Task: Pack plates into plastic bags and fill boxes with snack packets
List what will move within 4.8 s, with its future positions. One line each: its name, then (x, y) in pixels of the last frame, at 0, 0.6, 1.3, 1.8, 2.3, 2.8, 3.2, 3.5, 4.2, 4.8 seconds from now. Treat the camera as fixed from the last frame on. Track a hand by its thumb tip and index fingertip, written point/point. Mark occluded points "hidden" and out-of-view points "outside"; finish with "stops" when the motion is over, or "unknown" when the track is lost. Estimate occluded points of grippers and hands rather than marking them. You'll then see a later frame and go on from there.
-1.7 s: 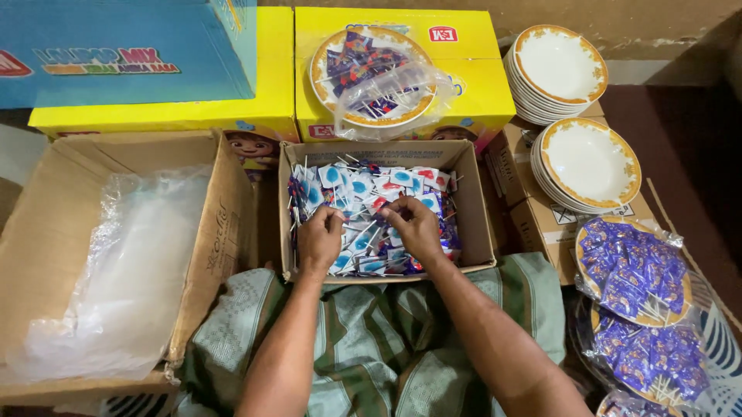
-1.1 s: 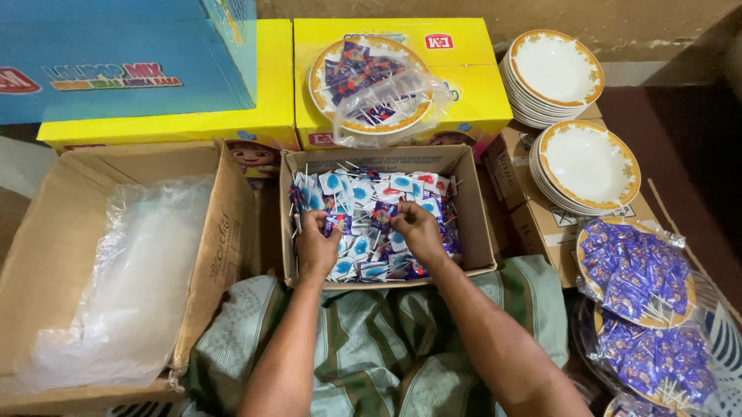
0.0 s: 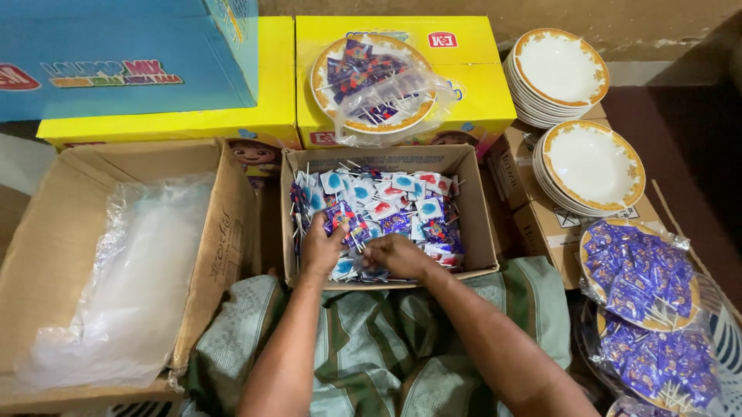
bunch of purple-wrapped lollipops: (343, 221) (350, 224) (354, 227) (354, 230) (353, 231) (394, 199) (388, 202) (377, 211) (375, 220) (374, 225)
left hand: (348, 224)/(336, 216) (358, 230)/(341, 215) (344, 225)/(341, 220) (344, 228)/(342, 219) (345, 228)/(343, 219) (360, 237)/(361, 239) (366, 224)/(348, 223) (344, 222)/(337, 216) (348, 230)/(347, 215) (373, 244)/(356, 228)
right hand: (362, 252)/(359, 262) (357, 254)/(367, 250) (370, 246)/(372, 253) (369, 247)/(368, 240) (369, 254)/(370, 259) (400, 223)/(399, 233) (397, 225)/(395, 234) (390, 231)/(388, 239) (385, 236)/(383, 243) (383, 243)/(382, 249)

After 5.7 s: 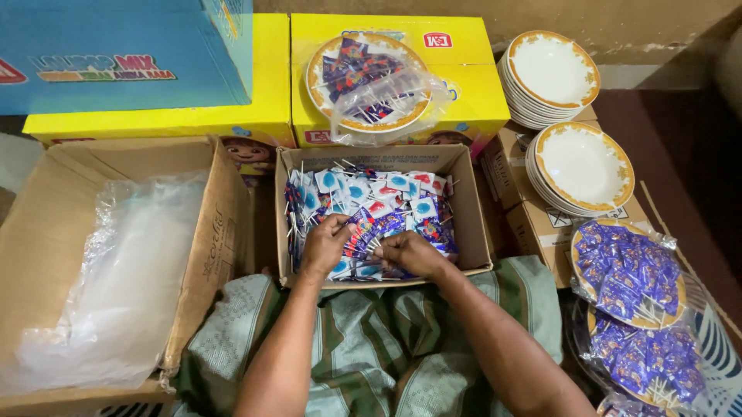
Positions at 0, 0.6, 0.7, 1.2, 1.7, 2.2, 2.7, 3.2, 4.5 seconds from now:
bunch of purple-wrapped lollipops: (371, 231) (399, 120) (390, 108) (365, 90) (373, 86) (371, 72) stops
left hand: (355, 227)/(355, 221) (352, 218)/(351, 217) (353, 221)/(351, 219) (365, 226)/(356, 228) (366, 229)/(355, 230) (338, 223)/(336, 228) (356, 268)/(358, 248) (354, 263)/(358, 262) (352, 226)/(342, 221)
right hand: (374, 250)/(375, 260) (413, 139)/(414, 151) (402, 123)/(400, 137) (388, 93)/(384, 99) (399, 94)/(393, 87) (410, 180)/(406, 181) (386, 249)/(375, 237) (381, 263)/(379, 249) (396, 225)/(396, 225)

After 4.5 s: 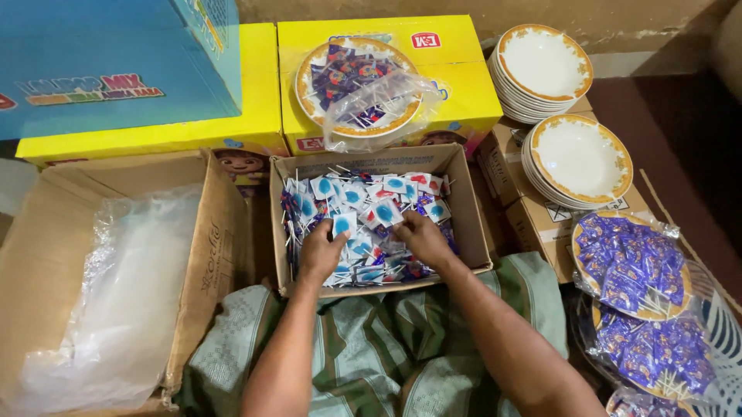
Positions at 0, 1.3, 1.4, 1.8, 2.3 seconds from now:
bunch of purple and white wrapped lollipops: (344, 226) (355, 237) (355, 236) (349, 229) (366, 212)
left hand: (348, 233)/(338, 228) (352, 235)/(349, 241) (352, 235)/(348, 239) (344, 227)/(343, 229) (352, 255)/(352, 240)
right hand: (392, 229)/(392, 229) (371, 241)/(370, 243) (370, 241)/(368, 243) (365, 249)/(362, 250) (374, 234)/(373, 248)

